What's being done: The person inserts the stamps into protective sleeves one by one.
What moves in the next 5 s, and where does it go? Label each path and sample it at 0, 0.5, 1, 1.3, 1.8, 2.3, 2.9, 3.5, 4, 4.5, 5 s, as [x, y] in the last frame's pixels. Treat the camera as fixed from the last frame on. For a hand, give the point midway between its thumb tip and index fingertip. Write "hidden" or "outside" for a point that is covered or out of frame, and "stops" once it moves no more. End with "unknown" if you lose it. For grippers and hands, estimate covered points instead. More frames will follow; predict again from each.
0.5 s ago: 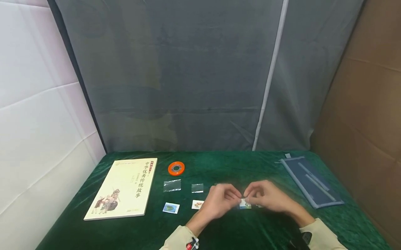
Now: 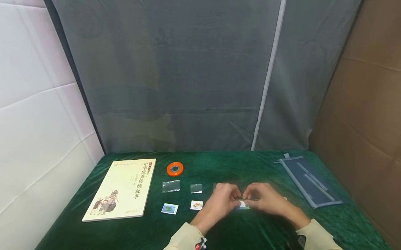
white stamp with brown picture: hidden [219, 204] [220, 205] [219, 206] [221, 199] [224, 198] [230, 197] [228, 197] [227, 198] [225, 203] [221, 202]
clear plastic sleeve: [221, 187] [221, 187] [221, 187] [221, 187] [218, 190] [212, 198] [213, 197] [213, 198] [214, 199] [216, 203] [218, 203]
left hand: [231, 198] [212, 186] [209, 186] [209, 185] [210, 186] [205, 196] [203, 195] [203, 196] [205, 197] stops
right hand: [236, 200] [222, 200] [213, 204] [214, 205] [215, 200] [216, 200] [221, 197] [222, 200] [221, 201] [218, 205] [217, 201]

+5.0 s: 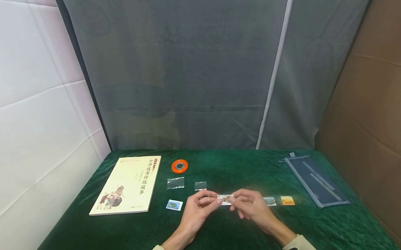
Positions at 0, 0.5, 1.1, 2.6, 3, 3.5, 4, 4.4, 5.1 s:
left hand: [212, 197] [212, 197] [214, 200] [214, 197] [213, 194] [211, 198] [212, 199] [197, 182] [192, 182]
right hand: [221, 198] [221, 200] [220, 202] [222, 199] [221, 193] [220, 196] [221, 196] [210, 199] [195, 202]

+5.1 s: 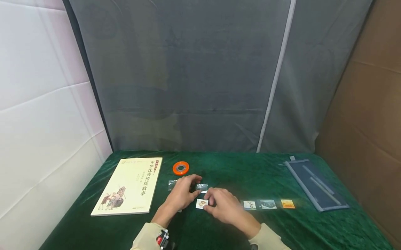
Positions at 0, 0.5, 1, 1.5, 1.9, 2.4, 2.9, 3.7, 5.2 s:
white stamp with red picture: [202, 204] [212, 200] [230, 196] [230, 198] stops
small clear plastic sleeve: [202, 187] [200, 188] [220, 198] [220, 201] stops
left hand: [193, 184] [195, 185] [212, 192] [212, 200] stops
right hand: [196, 203] [207, 200] [220, 195] [220, 198] [221, 200] stops

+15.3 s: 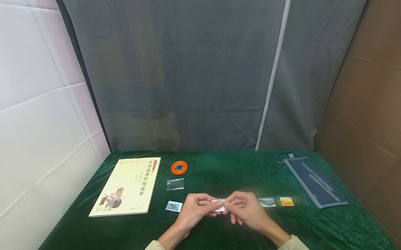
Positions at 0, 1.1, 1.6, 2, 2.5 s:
white stamp with red picture: [219, 205] [219, 205] [207, 201] [204, 203] [202, 202]
small clear plastic sleeve: [219, 205] [218, 205] [206, 201] [204, 203] [201, 202]
left hand: [212, 201] [210, 198] [197, 196] [193, 198] [181, 186]
right hand: [216, 205] [213, 200] [200, 196] [198, 200] [190, 199]

